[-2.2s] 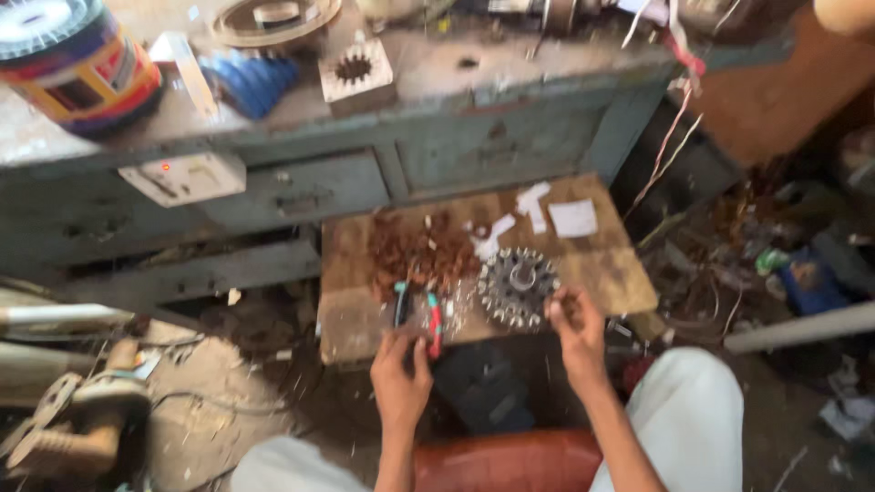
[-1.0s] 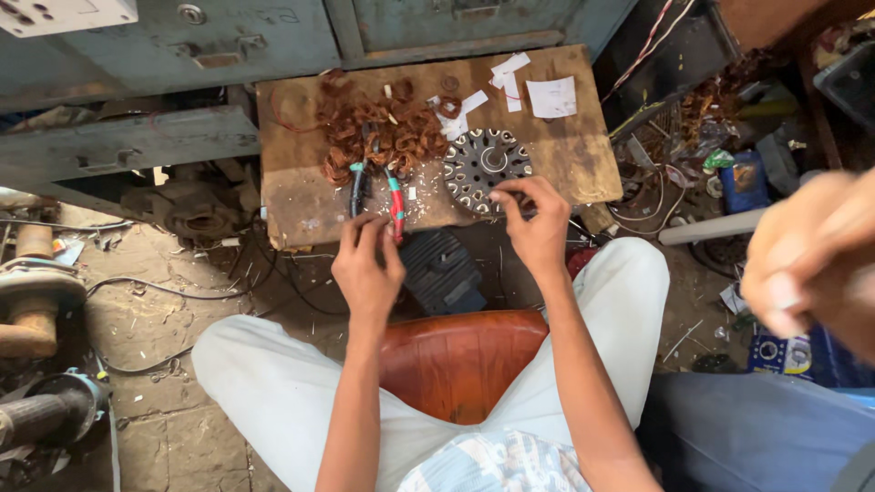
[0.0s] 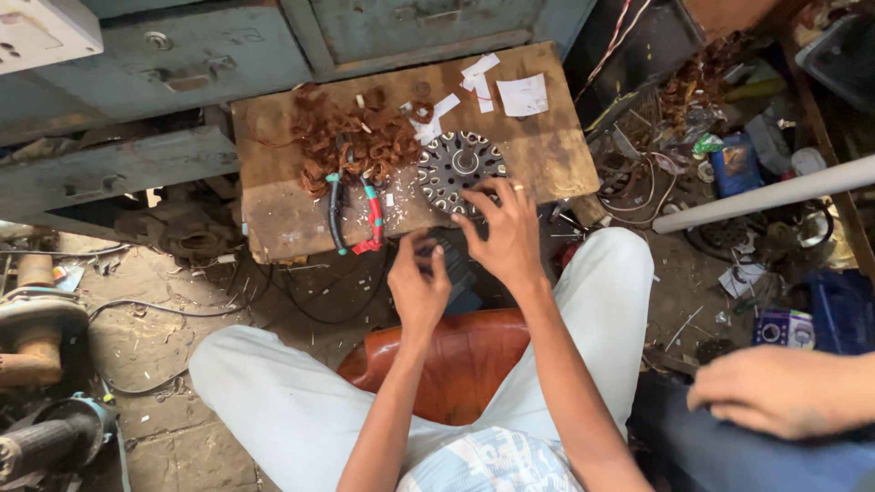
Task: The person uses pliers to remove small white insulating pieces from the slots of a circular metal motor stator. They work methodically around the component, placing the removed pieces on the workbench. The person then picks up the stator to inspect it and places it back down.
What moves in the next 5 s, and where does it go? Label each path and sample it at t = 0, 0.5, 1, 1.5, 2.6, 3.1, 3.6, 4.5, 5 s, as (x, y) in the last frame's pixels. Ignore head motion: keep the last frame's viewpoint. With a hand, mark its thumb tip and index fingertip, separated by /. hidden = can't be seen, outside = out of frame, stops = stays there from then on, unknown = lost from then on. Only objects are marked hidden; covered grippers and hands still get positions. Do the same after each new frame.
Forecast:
round slotted metal motor stator: (462, 172) (462, 172) (462, 172) (462, 172) (478, 165) (475, 148) stops
left hand: (438, 251)/(426, 233) (427, 248)/(417, 231) (452, 240)/(437, 195) (456, 237)/(445, 191) (458, 246)/(462, 202) (470, 232)/(447, 191) (479, 229)/(464, 188) (391, 139)/(383, 99) (388, 268)/(387, 254)
right hand: (461, 216)/(468, 195) (466, 206)/(472, 196) (467, 204)/(471, 186) (478, 194)/(477, 186) (485, 190)/(481, 191) (484, 190)/(482, 203) (472, 215)/(466, 211) (487, 232)/(476, 228) (427, 219)/(412, 200)

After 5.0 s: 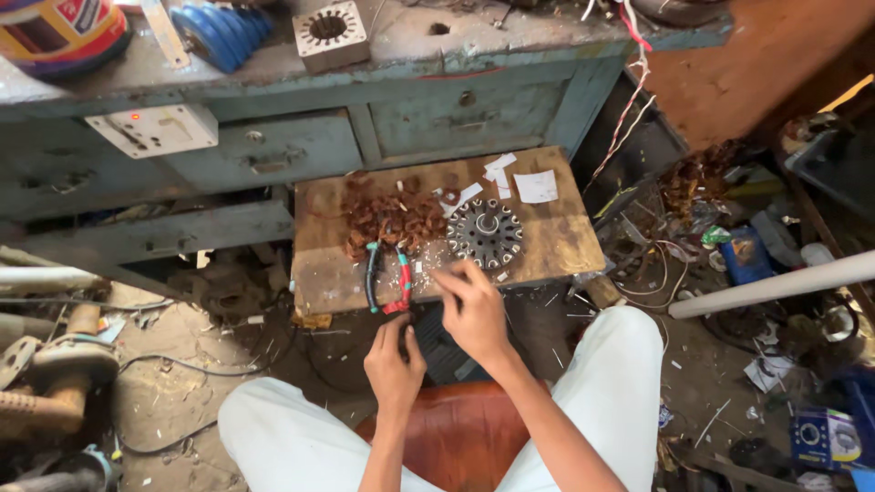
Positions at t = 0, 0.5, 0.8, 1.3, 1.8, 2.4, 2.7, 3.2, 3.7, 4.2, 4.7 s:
left hand: (407, 328)/(407, 316) (400, 325)/(397, 310) (405, 310)/(384, 299) (472, 263)/(467, 255) (458, 257)/(455, 250) (481, 255)/(485, 249) (470, 248)/(470, 245) (424, 230)/(428, 229) (396, 230)/(386, 196) (458, 281)/(450, 264) (482, 262)/(482, 255)
right hand: (445, 286)/(433, 269) (467, 220)/(504, 184) (482, 200)/(476, 220) (478, 203)/(469, 222) (475, 212)/(475, 224) (474, 205)/(462, 222) (475, 207)/(464, 220) (477, 205)/(466, 221) (477, 201)/(467, 220) (548, 192)/(525, 215) (541, 210)/(516, 218)

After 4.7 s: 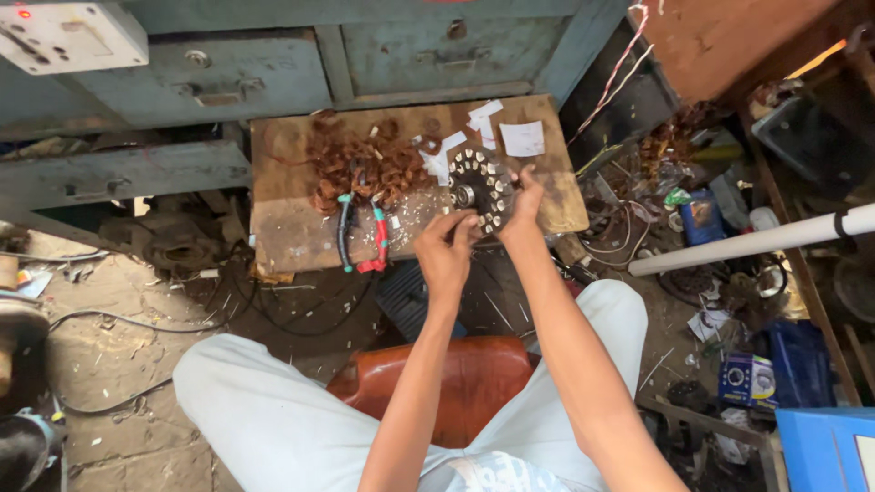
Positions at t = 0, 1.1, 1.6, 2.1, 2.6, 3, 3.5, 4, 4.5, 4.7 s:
pliers with red, black and teal handles: (361, 215) (361, 215) (361, 215) (361, 215) (358, 215) (356, 207) (372, 201) (379, 178) (465, 244) (470, 250)
left hand: (473, 218)/(473, 211) (486, 226)/(473, 219) (455, 225)/(450, 216) (481, 229)/(479, 224) (383, 235)/(342, 235) (370, 221)/(347, 224) (356, 179)/(351, 194) (391, 175)/(400, 197) (476, 260)/(457, 270) (480, 264)/(455, 276)
right hand: (529, 163)/(504, 170) (516, 167)/(484, 167) (521, 160)/(481, 160) (519, 159)/(488, 164) (514, 163)/(474, 160) (516, 164)/(476, 161) (517, 163)/(477, 163) (516, 161)/(480, 158) stops

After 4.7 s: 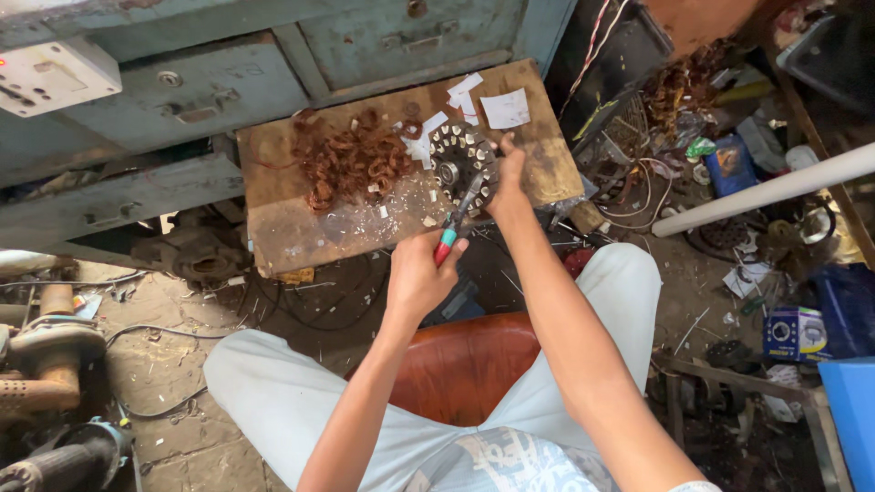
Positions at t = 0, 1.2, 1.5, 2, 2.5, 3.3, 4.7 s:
pliers with red, black and teal handles: (451, 230) (456, 248) (465, 240) (466, 241) (442, 249) (445, 223) (438, 274)
left hand: (463, 242)/(440, 257) (454, 264)/(452, 260) (461, 264)/(458, 246) (466, 265)/(461, 251) (436, 284)/(437, 261) (431, 250)/(435, 233) (435, 295)/(435, 263)
right hand: (507, 133)/(473, 139) (505, 122)/(461, 134) (507, 124)/(466, 134) (507, 125)/(470, 135) (504, 121)/(469, 133) (503, 120)/(467, 131) (513, 111)/(474, 123)

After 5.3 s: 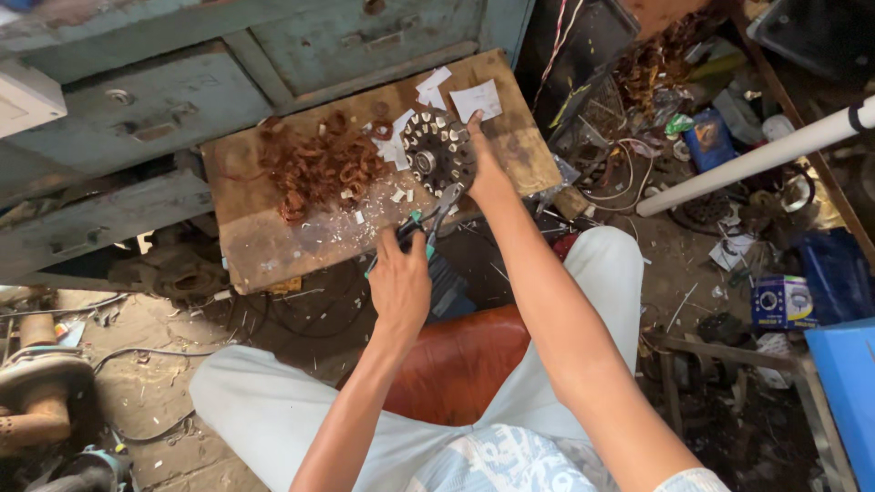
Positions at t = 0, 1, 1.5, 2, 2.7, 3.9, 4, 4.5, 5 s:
pliers with red, black and teal handles: (427, 230) (438, 233) (445, 243) (430, 247) (439, 244) (445, 256) (439, 352) (407, 289) (422, 248)
left hand: (412, 257)/(418, 237) (435, 257)/(421, 244) (440, 278)/(428, 255) (436, 260)/(441, 262) (453, 245)/(453, 258) (452, 281)/(459, 287) (445, 319)/(453, 313) (404, 310)/(404, 301) (424, 259)/(426, 251)
right hand: (479, 110)/(436, 120) (473, 111)/(451, 129) (421, 114)/(437, 118) (419, 111)/(436, 112) (425, 106)/(441, 113) (402, 133)/(430, 136) (403, 118)/(430, 110) (418, 126)/(436, 116) (420, 123)/(440, 113)

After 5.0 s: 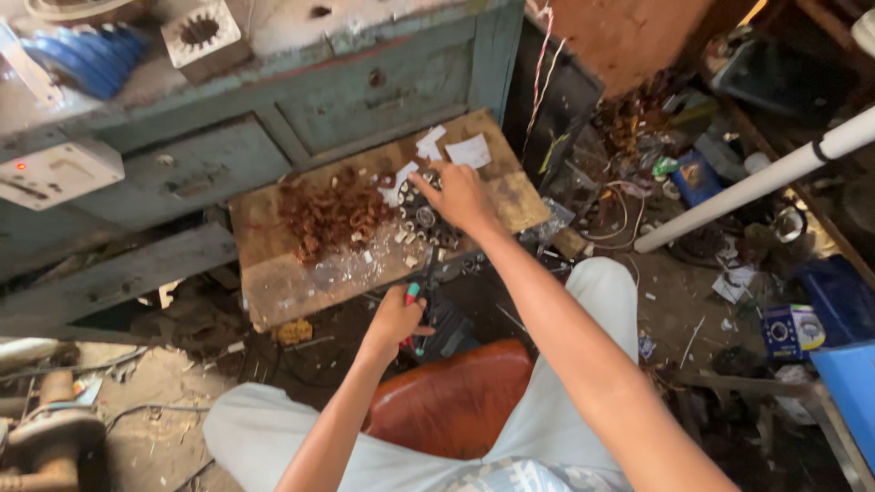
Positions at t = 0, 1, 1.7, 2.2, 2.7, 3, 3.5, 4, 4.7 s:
pliers with red, black and teal handles: (420, 290) (425, 323) (405, 279) (409, 276) (397, 270) (395, 270) (415, 286) (376, 316) (394, 259)
left hand: (422, 300)/(424, 292) (432, 327)/(435, 340) (409, 291)/(410, 292) (415, 285)/(413, 286) (402, 278)/(408, 280) (402, 281)/(402, 284) (414, 296)/(419, 303) (385, 336)/(392, 332) (396, 275)/(396, 279)

